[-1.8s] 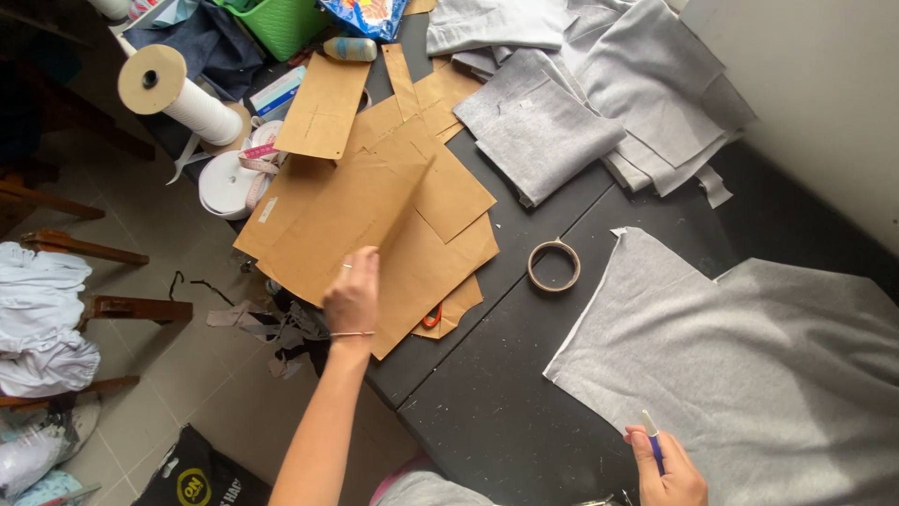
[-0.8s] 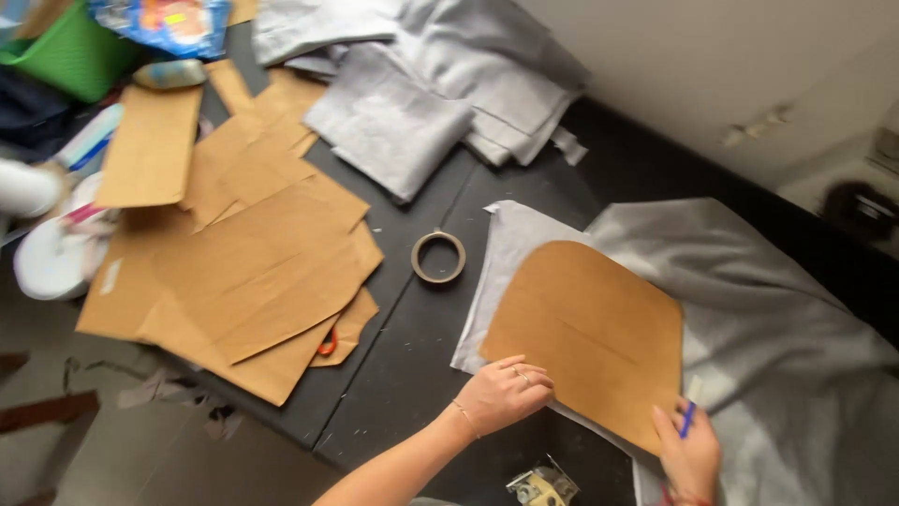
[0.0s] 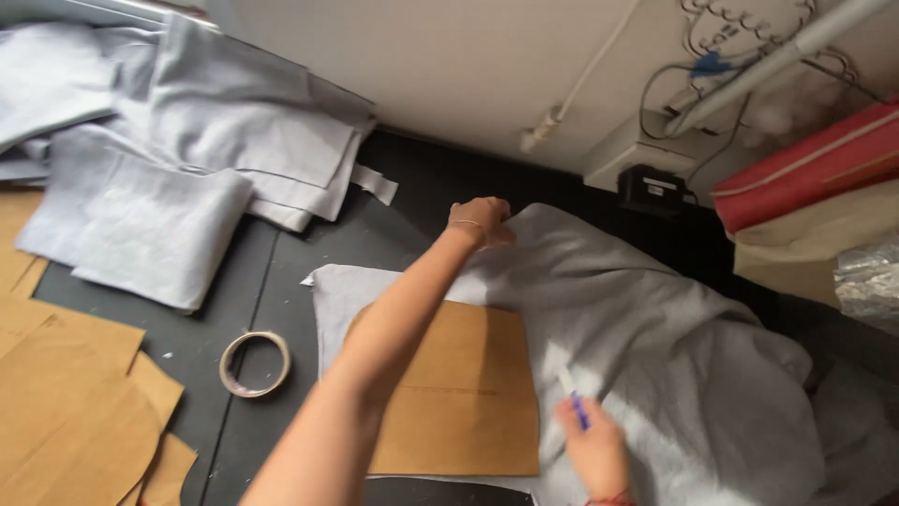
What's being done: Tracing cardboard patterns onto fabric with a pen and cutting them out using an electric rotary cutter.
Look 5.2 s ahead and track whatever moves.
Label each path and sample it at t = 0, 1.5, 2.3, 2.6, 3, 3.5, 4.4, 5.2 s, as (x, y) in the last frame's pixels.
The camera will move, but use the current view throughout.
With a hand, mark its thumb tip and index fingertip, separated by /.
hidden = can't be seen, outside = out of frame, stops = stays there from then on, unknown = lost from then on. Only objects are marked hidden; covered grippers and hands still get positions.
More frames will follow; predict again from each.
brown cardboard pattern with one rounded corner: (452, 391) (444, 383) (433, 397) (429, 392) (430, 384) (433, 386) (410, 388) (410, 388)
blue pen with white cap: (576, 403) outside (538, 466) (548, 448) (546, 443) (545, 441) (319, 421) (516, 388)
large gray fabric sheet: (653, 351) (605, 349) stops
left hand: (510, 244)/(504, 232) (355, 451)/(330, 433) (317, 471)/(313, 446) (307, 463)/(311, 430) (309, 456)/(312, 417) (354, 477)/(366, 441) (395, 475)/(389, 437) (398, 472)/(412, 468)
right hand: (562, 410)/(568, 417) outside (526, 481)/(536, 464) (518, 453)/(526, 444) (517, 449)/(523, 441) (516, 451)/(524, 444) (304, 437)/(306, 441) (487, 385)/(506, 371)

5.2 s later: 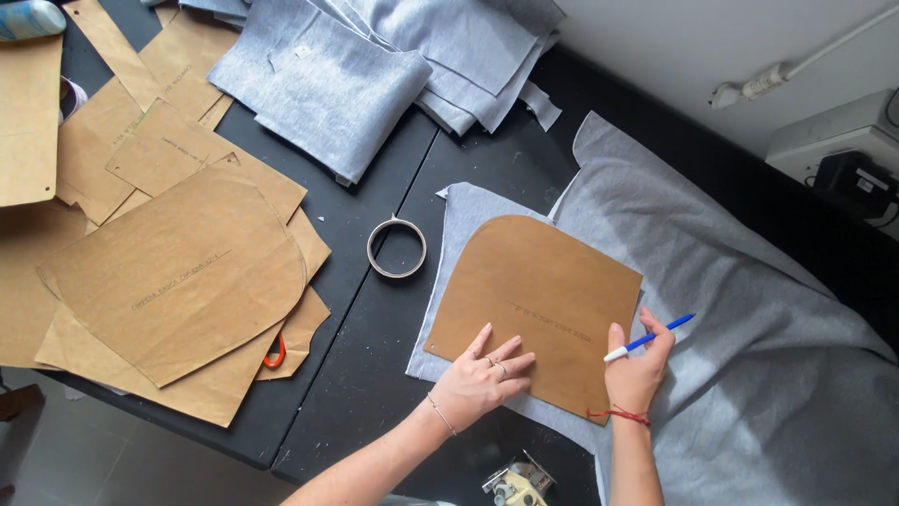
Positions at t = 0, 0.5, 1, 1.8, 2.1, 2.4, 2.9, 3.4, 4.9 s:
brown cardboard pattern with one rounded corner: (541, 312) (541, 312) (541, 312) (541, 312) (541, 312) (541, 312) (541, 312) (541, 312) (544, 332)
blue pen with white cap: (649, 339) (612, 331) (461, 304) (577, 208) (661, 264) (706, 300) (662, 396) (650, 474) (482, 394)
left hand: (508, 380)/(524, 381) (495, 380)/(522, 359) (505, 395)/(504, 365) (521, 342)/(516, 316) (538, 343)/(526, 311) (585, 343)/(594, 319) (601, 401)/(637, 300) (514, 344)/(535, 329) (429, 348)/(446, 332)
right hand: (616, 328)/(643, 320) (592, 316)/(592, 299) (446, 318)/(443, 320) (548, 210)/(548, 210) (630, 254)/(629, 253) (670, 283)/(674, 283) (647, 371)/(649, 361) (634, 448)/(640, 423) (456, 376)/(448, 371)

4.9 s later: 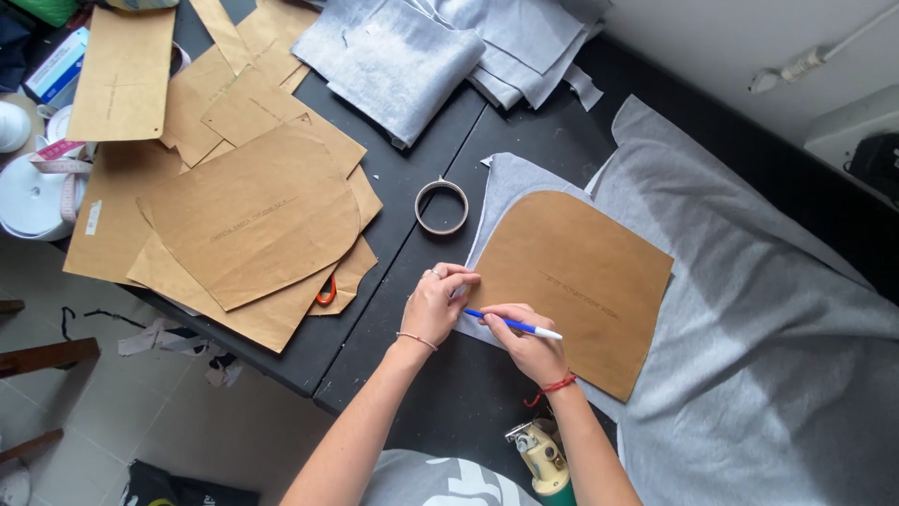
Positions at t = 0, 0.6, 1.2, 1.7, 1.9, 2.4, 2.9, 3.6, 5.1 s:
brown cardboard pattern with one rounded corner: (572, 291) (569, 288) (476, 251) (305, 276) stops
blue pen with white cap: (513, 323) (680, 417) (723, 448) stops
green and cream electric rotary cutter: (545, 467) (545, 467) (553, 476) outside outside (627, 481) (660, 433) (692, 324) (673, 218)
left hand: (463, 296)/(480, 282) (454, 301)/(480, 280) (394, 285)/(385, 281) (472, 370)/(499, 365) (587, 416)/(612, 409) (594, 409)/(612, 412) (597, 409)/(608, 407) (616, 393)/(621, 392) (605, 376)/(604, 382)
right hand: (488, 315)/(481, 311) (647, 403)/(637, 399) outside/(594, 478) outside outside (619, 460)/(635, 466) (652, 401)/(665, 404) (683, 298)/(689, 304) (674, 234)/(673, 215)

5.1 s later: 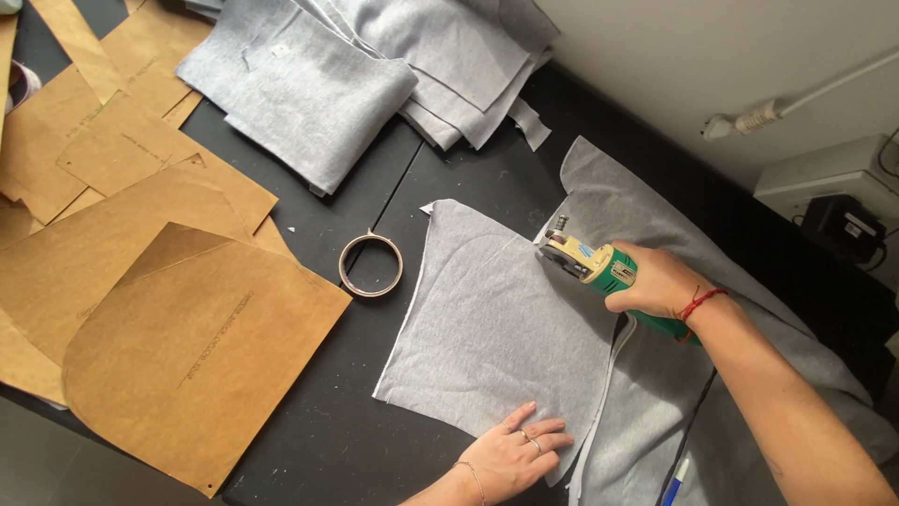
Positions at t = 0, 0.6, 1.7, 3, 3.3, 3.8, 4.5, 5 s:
green and cream electric rotary cutter: (615, 274) (568, 250) (690, 438) outside (566, 493) (519, 474) (425, 447) outside
gray fabric panel with one rounded corner: (499, 323) (499, 323) (508, 361) (492, 353) stops
narrow gray fabric scrap strip: hidden hidden hidden hidden hidden hidden outside (336, 440)
left hand: (544, 455)/(543, 460) (536, 471)/(535, 472) (492, 256)/(475, 234) outside outside outside/(529, 503) outside (324, 462)/(295, 463)
right hand: (614, 306)/(614, 280) (573, 280)/(560, 250) (665, 459)/(673, 409) outside outside/(566, 479) outside/(522, 469) (427, 490)/(437, 450) outside/(430, 500)

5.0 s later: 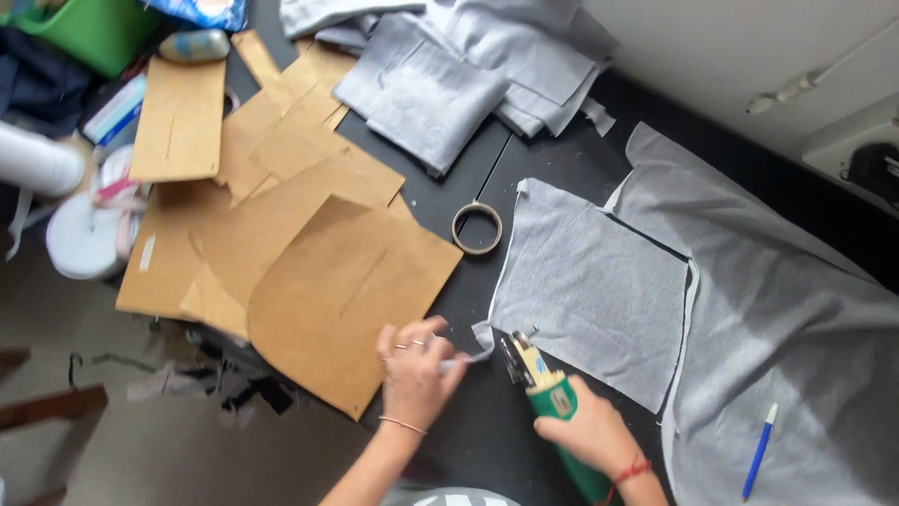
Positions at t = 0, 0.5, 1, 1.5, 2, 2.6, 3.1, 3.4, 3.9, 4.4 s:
green and cream electric rotary cutter: (555, 402) (493, 410) (500, 366) (514, 313) (526, 274) (555, 241) (640, 452) (702, 497) (693, 305) (657, 260)
gray fabric panel with one rounded corner: (593, 291) (593, 291) (593, 291) (593, 291) (593, 291) (593, 291) (594, 297) (585, 306) (578, 320) (576, 310)
narrow gray fabric scrap strip: (478, 344) (476, 325) (458, 326) (420, 271) (419, 175) (418, 124) (417, 141) stops
left hand: (469, 362)/(449, 358) (438, 328)/(468, 327) (411, 322)/(435, 329) (392, 244)/(402, 257) (398, 122)/(403, 138) (396, 92)/(402, 93) (547, 426)/(574, 388) (572, 388)/(575, 379) (565, 365)/(558, 376) (562, 346)/(559, 363)
right hand: (538, 424)/(554, 401) (465, 366)/(487, 382) (479, 308)/(500, 325) (498, 241)/(509, 261) (526, 193)/(527, 235) (549, 163)/(565, 213) (627, 418)/(647, 416) (689, 489)/(709, 479) (711, 316)/(708, 291) (680, 259)/(665, 238)

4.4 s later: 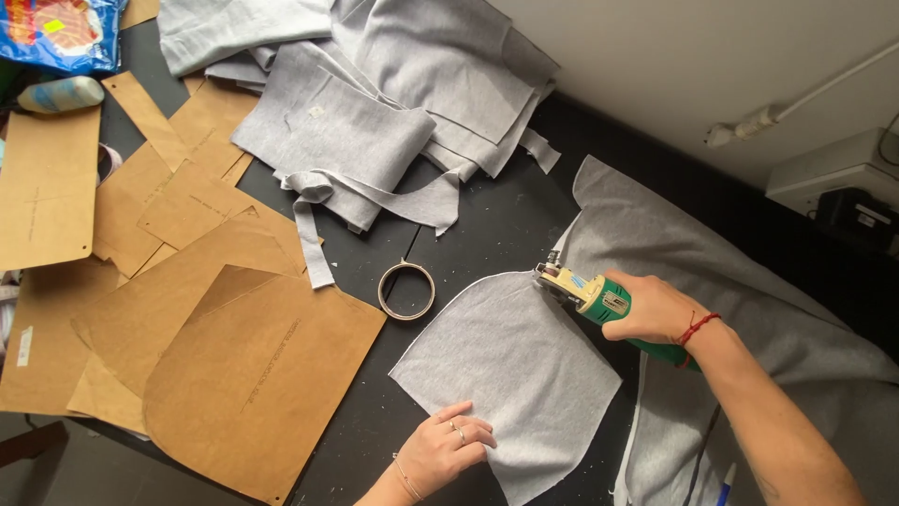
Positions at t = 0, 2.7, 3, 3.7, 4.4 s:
brown cardboard pattern with one rounded corner: (260, 379) (260, 379) (260, 379) (189, 402) outside
green and cream electric rotary cutter: (604, 302) (630, 458) stops
gray fabric panel with one rounded corner: (508, 377) (513, 66) (455, 48) stops
narrow gray fabric scrap strip: (333, 186) (333, 186) (333, 186) (233, 306) (136, 490)
left hand: (483, 435)/(480, 454) (451, 111)/(451, 112) (223, 325)/(204, 298) (70, 442)/(69, 438) outside

